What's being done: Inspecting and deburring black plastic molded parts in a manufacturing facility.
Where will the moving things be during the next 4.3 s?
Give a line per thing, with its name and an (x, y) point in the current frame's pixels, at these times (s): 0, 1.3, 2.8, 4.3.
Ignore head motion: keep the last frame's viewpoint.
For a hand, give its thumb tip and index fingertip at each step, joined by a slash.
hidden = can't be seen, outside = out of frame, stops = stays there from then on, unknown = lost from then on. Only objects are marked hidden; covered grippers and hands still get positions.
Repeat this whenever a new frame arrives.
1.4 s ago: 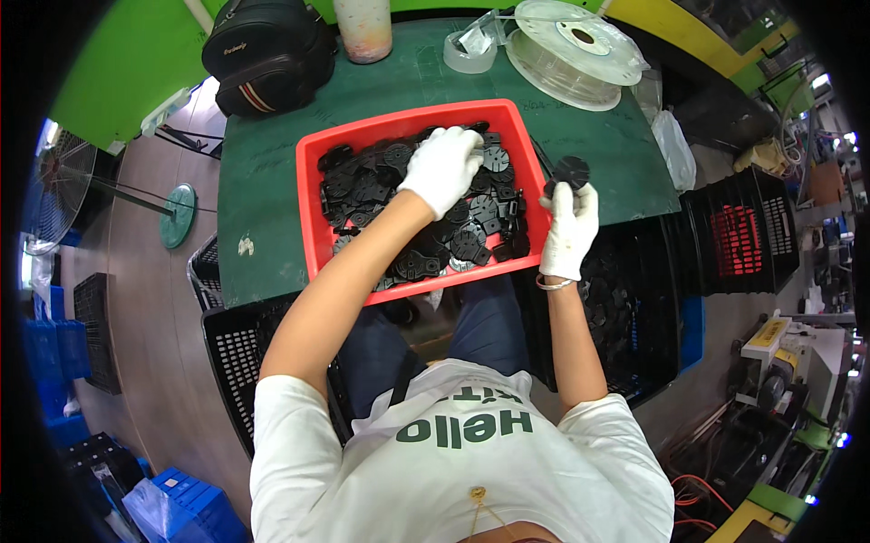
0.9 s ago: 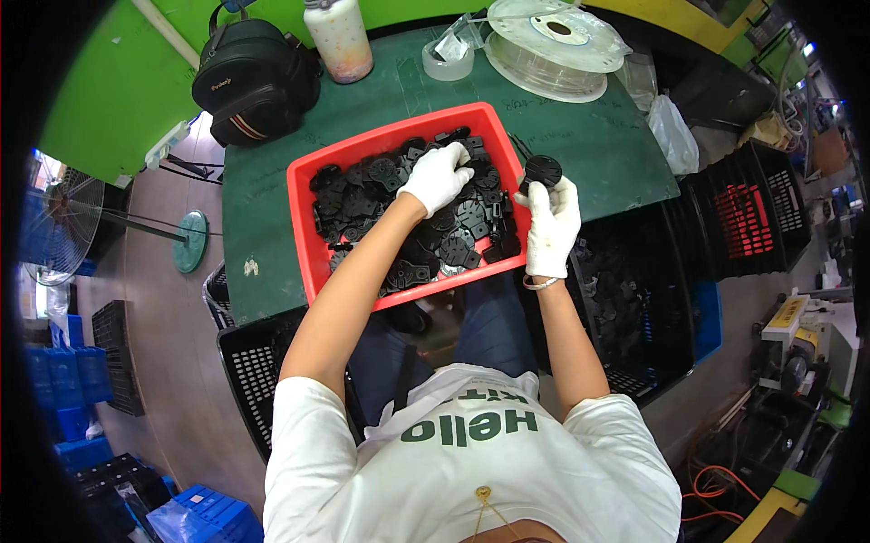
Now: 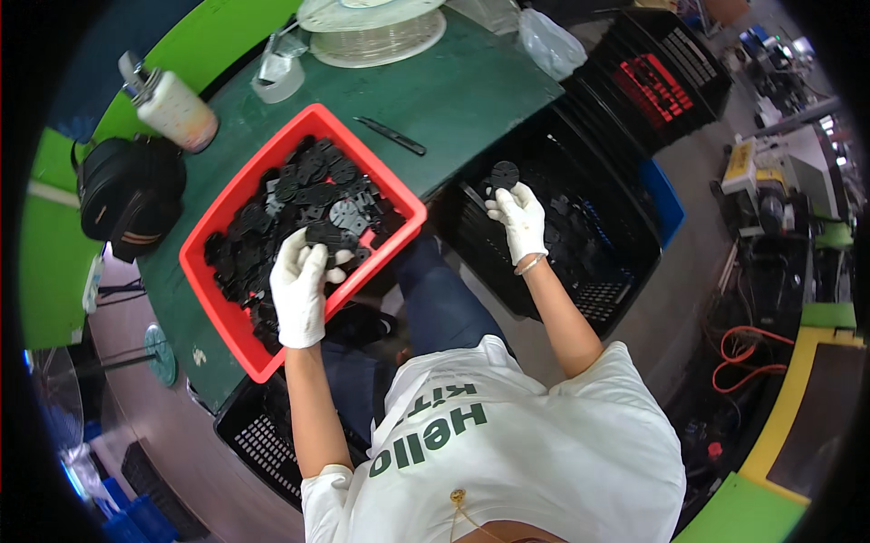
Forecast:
black deburring knife: (391, 134) (357, 211) (347, 238) (353, 219)
black plastic molded part: (328, 240) (330, 238) (322, 245) (336, 261)
left hand: (320, 246)/(317, 227) (331, 239)/(329, 229) (334, 239)/(326, 241) (344, 254)/(331, 253)
right hand: (499, 192)/(498, 181) (388, 211)/(371, 190) (383, 245)/(356, 218) (393, 226)/(371, 202)

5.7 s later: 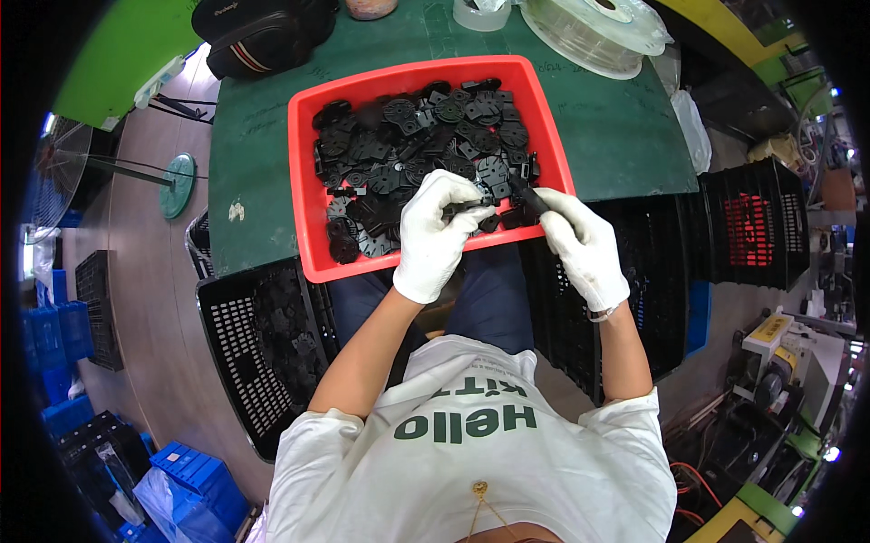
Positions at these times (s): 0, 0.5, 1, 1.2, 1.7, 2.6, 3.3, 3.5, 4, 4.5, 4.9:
black deburring knife: (529, 197) (499, 192) (537, 170) (534, 184) (513, 158) (567, 116) (563, 128) stops
black plastic molded part: (465, 208) (471, 213) (474, 198) (474, 196) (461, 183) hidden hidden hidden hidden hidden hidden
black plastic molded part: hidden hidden hidden hidden hidden hidden hidden (444, 183) (386, 184) (363, 180) (361, 172)
left hand: (482, 212)/(476, 203) (488, 218)/(482, 208) (482, 202)/(476, 193) (480, 199)/(475, 190) (442, 188)/(453, 147) (254, 313)/(243, 310) (384, 203)/(386, 184) (428, 219)/(421, 167) (391, 186)/(397, 170) (352, 173)/(370, 160) (359, 170)/(371, 158)
right hand: (542, 220)/(533, 200) (508, 208)/(507, 197) (525, 187)/(525, 173) (541, 200)/(538, 192) (502, 178)/(489, 168) (568, 130)/(581, 121) (490, 119)/(489, 106) (467, 174)/(464, 159) (525, 138)/(497, 116) (522, 118)/(514, 107) (448, 156)/(447, 144)

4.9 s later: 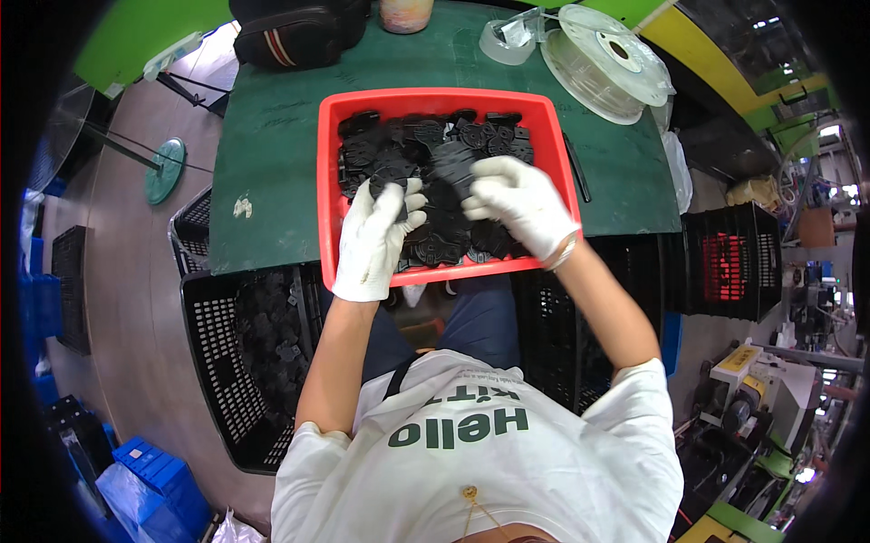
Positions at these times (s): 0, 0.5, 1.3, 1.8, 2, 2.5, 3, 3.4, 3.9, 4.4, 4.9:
black plastic molded part: (390, 187) (389, 204) (389, 199) (392, 201) (394, 193) (407, 199) (380, 206) (263, 323) hidden hidden hidden
black plastic molded part: hidden hidden (501, 151) (467, 167) (465, 174) (602, 208) hidden hidden hidden hidden hidden
black plastic molded part: hidden hidden hidden hidden hidden hidden hidden hidden (521, 174) (579, 164) (572, 165)
left hand: (391, 185)/(400, 174) (374, 177)/(393, 178) (349, 175)/(398, 177) (406, 199)/(401, 177) (413, 203)/(405, 175) (424, 211)/(420, 184) (396, 190)/(404, 184) (270, 318)/(271, 314) (255, 263)/(253, 248) (487, 178)/(496, 170) (493, 153)/(499, 131)
right hand: (477, 184)/(471, 171) (534, 141)/(532, 130) (516, 164)/(510, 152) (485, 180)/(483, 164) (486, 185)/(483, 168) (595, 222)/(603, 209) (628, 246)/(637, 237) (513, 186)/(529, 177) (526, 189)/(518, 180) (573, 179)/(566, 166) (566, 180)/(560, 165)

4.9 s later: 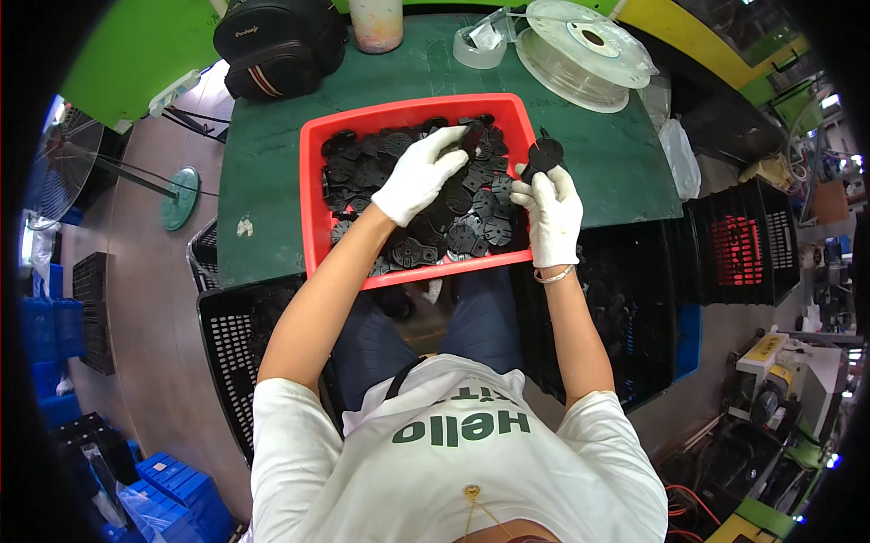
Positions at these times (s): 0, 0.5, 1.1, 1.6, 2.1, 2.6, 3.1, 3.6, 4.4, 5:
black deburring knife: (557, 161) (557, 161) (557, 161) (557, 161) (557, 161) (557, 161) (557, 161) (557, 161) (525, 189) (480, 225)
black plastic molded part: (544, 157) (528, 162) (466, 208) (476, 206) (505, 193) (513, 207) (614, 265) hidden hidden hidden
black plastic molded part: (469, 138) (444, 176) (455, 195) (442, 204) (456, 208) (459, 216) (419, 232) (449, 213) (439, 217) (436, 219)
left hand: (462, 156)/(469, 134) (441, 183)/(454, 162) (451, 220)/(449, 178) (441, 214)/(448, 192) (456, 230)/(455, 201) (455, 240)/(450, 204) (415, 227)/(421, 220) (446, 222)/(449, 200) (455, 234)/(454, 200) (453, 222)/(454, 208)
right hand: (538, 172)/(534, 159) (527, 180)/(519, 165) (464, 223)/(462, 204) (475, 226)/(480, 199) (500, 226)/(503, 207) (511, 236)/(524, 216) (609, 276)/(623, 269) (582, 184)/(591, 176) (525, 213)/(531, 201) (493, 240)/(492, 213)

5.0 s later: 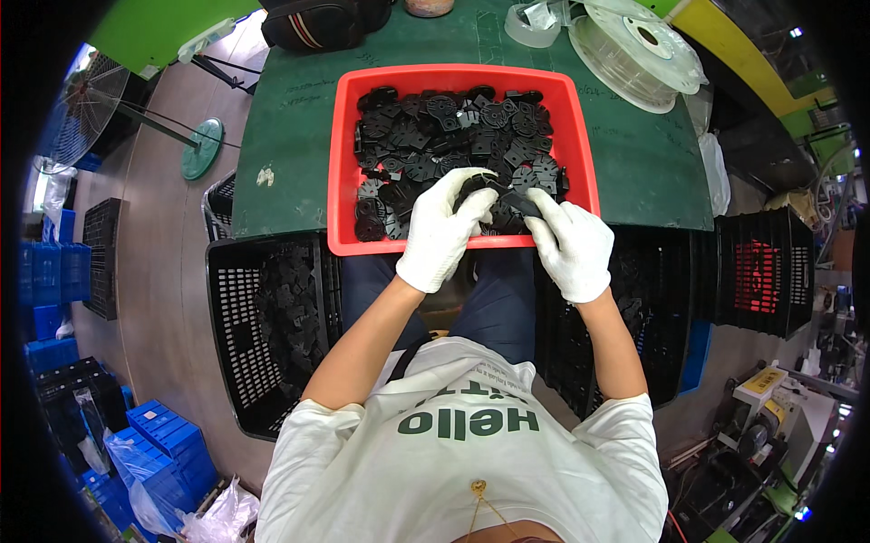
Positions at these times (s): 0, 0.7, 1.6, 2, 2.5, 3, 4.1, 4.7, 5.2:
black deburring knife: (518, 202) (522, 206) (534, 217) (535, 220) (533, 218) (593, 149) hidden hidden (599, 170)
black plastic molded part: (474, 189) (476, 189) (485, 201) (488, 203) (490, 201) (478, 198) (266, 263) hidden hidden
left hand: (492, 194)/(494, 180) (490, 196)/(495, 190) (496, 207)/(495, 193) (493, 209)/(491, 199) (490, 207)/(488, 200) (488, 205)/(486, 182) (262, 261)/(260, 242) (274, 324)/(271, 318) (251, 277)/(239, 269)
right hand: (530, 220)/(534, 191) (535, 226)/(541, 200) (550, 237)/(553, 220) (553, 242)/(555, 225) (552, 239)/(554, 223) (598, 167)/(603, 161) (550, 194)/(535, 179) (559, 181)/(562, 167) (544, 193)/(532, 171)

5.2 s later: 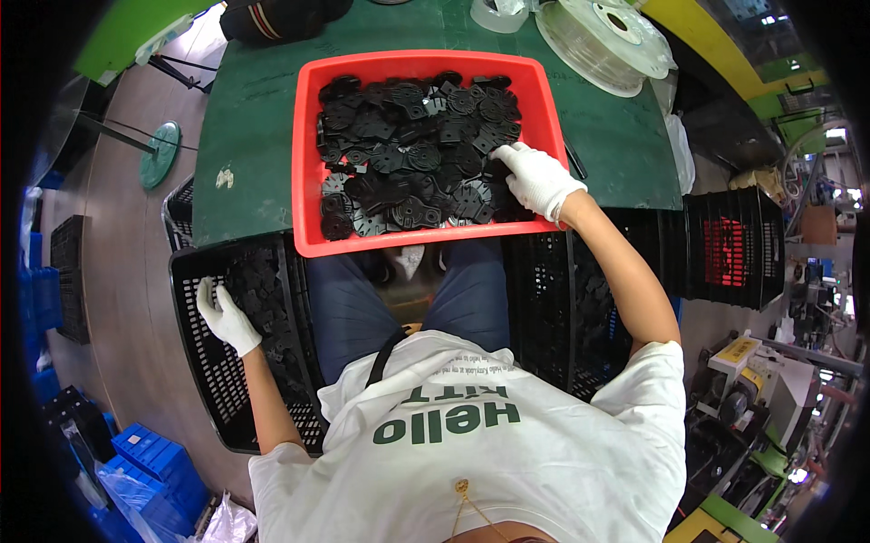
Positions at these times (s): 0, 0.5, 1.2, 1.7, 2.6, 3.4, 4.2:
black plastic molded part: (513, 161) (508, 169) (456, 172) (464, 180) hidden (573, 147) hidden
left hand: (217, 286)/(203, 279) (446, 211)/(446, 172) (447, 204)/(443, 165) (450, 206)/(445, 170) (432, 179)/(428, 152) (420, 175)/(412, 150) (399, 166)/(390, 143)
right hand: (514, 179)/(500, 157) (504, 181)/(502, 164) (445, 195)/(446, 164) (453, 190)/(461, 164) (582, 180)/(582, 166) (569, 151)/(568, 147) (676, 299)/(675, 299)

